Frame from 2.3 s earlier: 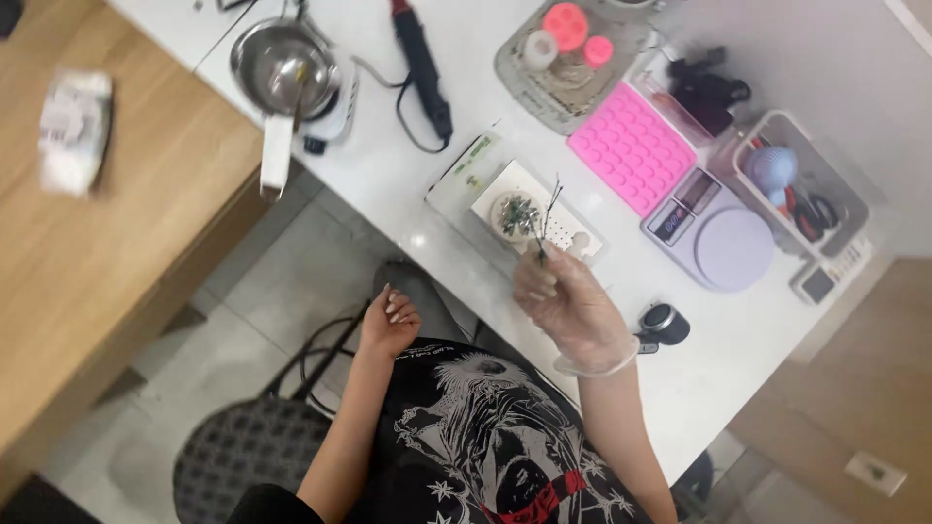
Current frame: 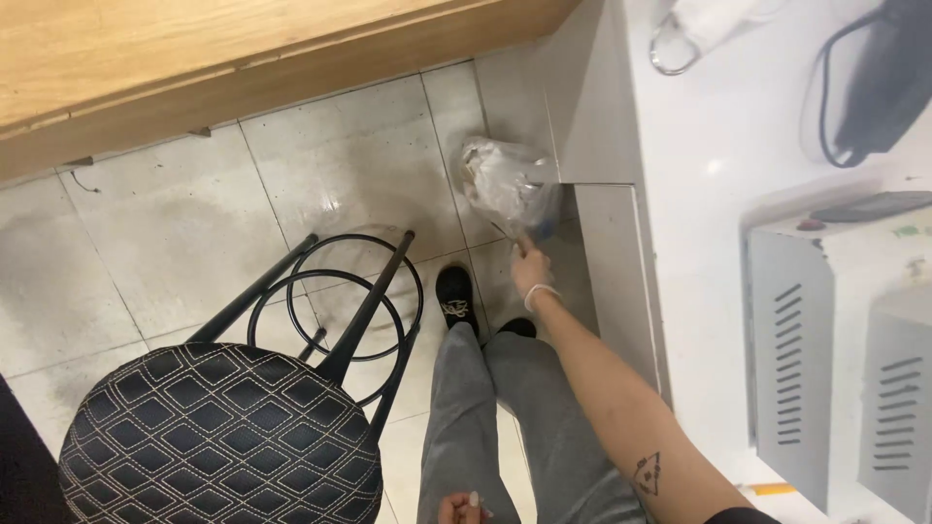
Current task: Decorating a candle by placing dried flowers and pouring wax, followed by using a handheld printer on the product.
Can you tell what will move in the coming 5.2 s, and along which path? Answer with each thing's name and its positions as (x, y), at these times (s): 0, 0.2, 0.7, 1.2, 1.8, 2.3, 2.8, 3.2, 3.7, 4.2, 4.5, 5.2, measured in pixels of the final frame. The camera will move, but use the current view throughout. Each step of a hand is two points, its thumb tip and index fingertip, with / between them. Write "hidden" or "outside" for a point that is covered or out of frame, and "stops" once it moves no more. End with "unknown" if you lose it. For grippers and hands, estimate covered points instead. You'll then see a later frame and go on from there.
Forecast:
yellow sculpting tool with white tips: (769, 489) (769, 489) (769, 489) (769, 489) (769, 489) outside outside outside outside outside outside outside
left hand: (471, 486)/(466, 494) (492, 485)/(494, 499) outside outside outside outside outside outside outside outside outside outside
right hand: (517, 247)/(519, 240) (535, 275)/(536, 273) outside outside outside outside outside unknown

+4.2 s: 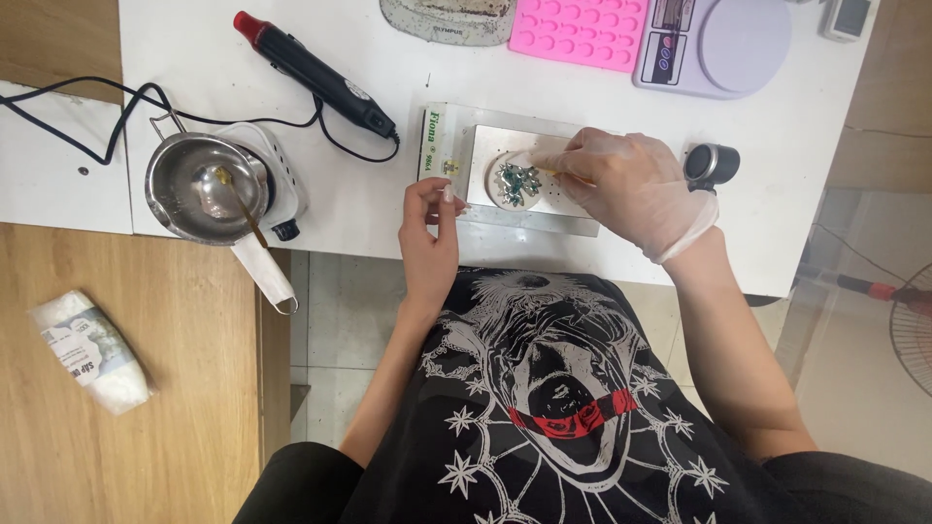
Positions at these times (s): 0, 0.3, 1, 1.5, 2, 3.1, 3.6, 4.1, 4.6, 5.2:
yellow sculpting tool with white tips: (565, 175) (565, 175) (683, 124) (632, 136) (620, 123) stops
small gold spoon: (243, 207) (243, 207) (243, 207) (243, 207) (259, 202) (578, 190) (561, 194) (578, 201) (572, 199) (565, 200)
left hand: (449, 195)/(445, 184) (448, 196)/(447, 186) (411, 205)/(418, 202) (297, 222)/(245, 241) (259, 229)/(247, 241) (588, 286)/(572, 296) (579, 278)/(563, 293) stops
right hand: (561, 182)/(542, 166) (565, 184)/(550, 168) (678, 136)/(682, 114) (645, 162)/(656, 140) (695, 146)/(705, 127) (585, 201)/(583, 190) (561, 202)/(558, 188) (575, 203)/(572, 195) (569, 203)/(565, 195) (567, 197)/(568, 188)

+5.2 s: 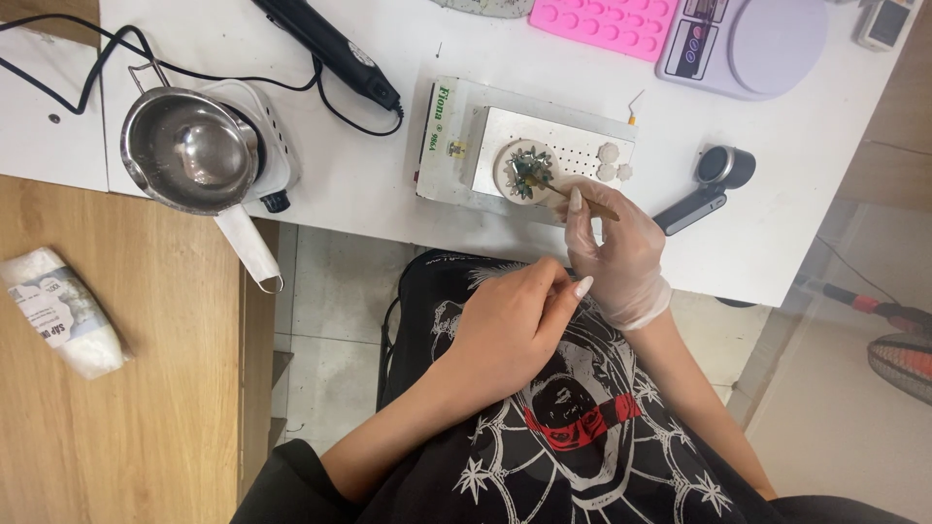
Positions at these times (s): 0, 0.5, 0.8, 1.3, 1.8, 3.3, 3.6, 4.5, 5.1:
small gold spoon: (571, 196) (578, 182) (578, 179) (580, 182) (583, 176) (577, 181) (607, 174) (603, 179) (582, 177)
right hand: (575, 195)/(577, 185) (590, 176)/(585, 171) (591, 173)/(584, 169) (590, 173)/(583, 172) (592, 170)/(588, 165) (584, 178)/(580, 172) (616, 171)/(607, 165) (613, 181)/(609, 171) (593, 181)/(589, 168)

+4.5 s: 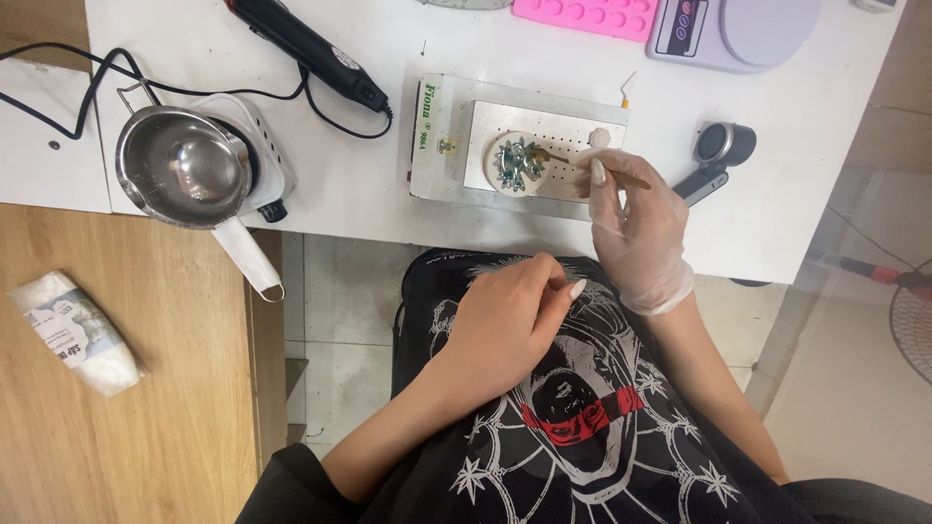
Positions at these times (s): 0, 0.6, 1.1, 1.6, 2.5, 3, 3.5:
small gold spoon: (585, 167) (566, 166) (568, 164) (577, 170) (596, 169) (604, 171) (319, 177)
left hand: (575, 289)/(553, 291) (575, 290)/(552, 292) (573, 291)/(550, 293) (572, 291)/(550, 296) (571, 300)/(551, 304) (564, 309)/(545, 315) (536, 335)/(529, 340)
right hand: (596, 168)/(591, 159) (576, 170)/(571, 158) (576, 171)/(575, 157) (587, 175)/(585, 164) (595, 177)/(591, 163) (610, 170)/(604, 160) (389, 145)/(367, 152)

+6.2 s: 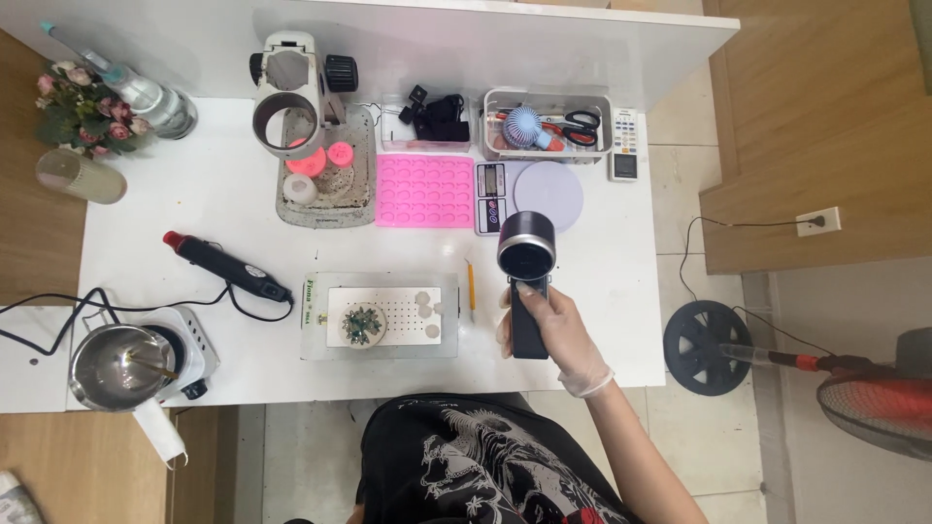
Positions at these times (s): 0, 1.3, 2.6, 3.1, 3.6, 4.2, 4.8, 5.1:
black handheld device with round head and folding handle: (527, 274) (372, 324) (357, 372) (377, 342) (367, 308) (380, 339) (381, 333) (387, 330)
right hand: (526, 283)/(508, 304) (417, 348)/(443, 342) (396, 373)/(425, 377) (403, 359)/(417, 355) (399, 318)/(416, 315) (405, 324)/(426, 323) (409, 311)/(415, 321) (430, 302)/(423, 315)

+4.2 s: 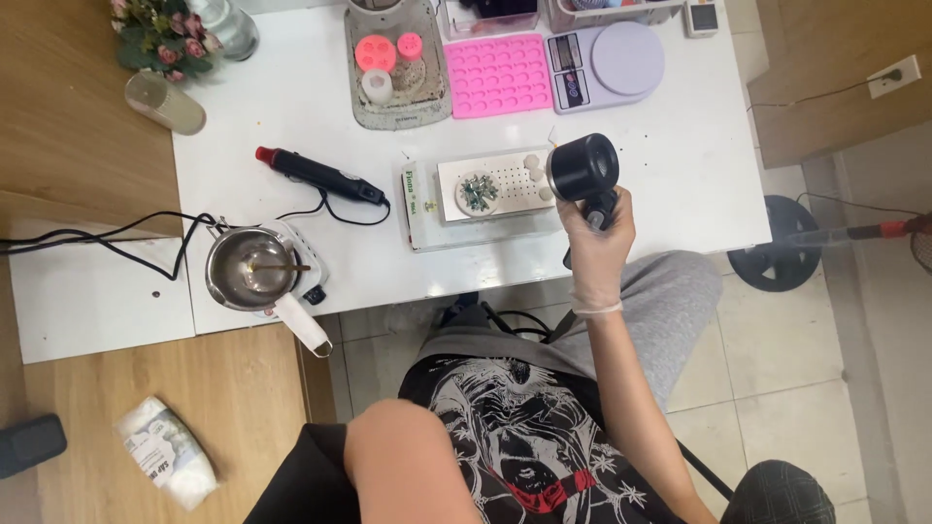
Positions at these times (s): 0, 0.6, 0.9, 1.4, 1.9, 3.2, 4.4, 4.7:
black handheld device with round head and folding handle: (588, 183) (564, 190) (560, 194) (561, 189) (558, 191) (539, 186) (500, 193) (493, 199)
round candle topped with dried flowers: (478, 194) (478, 194) (478, 194) (478, 194) (498, 170) (488, 168) (472, 159) (472, 159)
left hand: (584, 389)/(565, 371) (484, 244)/(465, 251) (457, 212)/(449, 224) (505, 178)/(463, 124) (512, 203)/(469, 128) (514, 189)/(453, 145) (515, 238)/(515, 226) (507, 244)/(500, 219)
right hand: (562, 197)/(586, 192) (556, 190)/(558, 202) (570, 181)/(558, 200) (569, 172)/(550, 186) (567, 174)/(550, 196) (549, 167)/(528, 185) (539, 180)/(568, 164) (549, 173)/(564, 167)

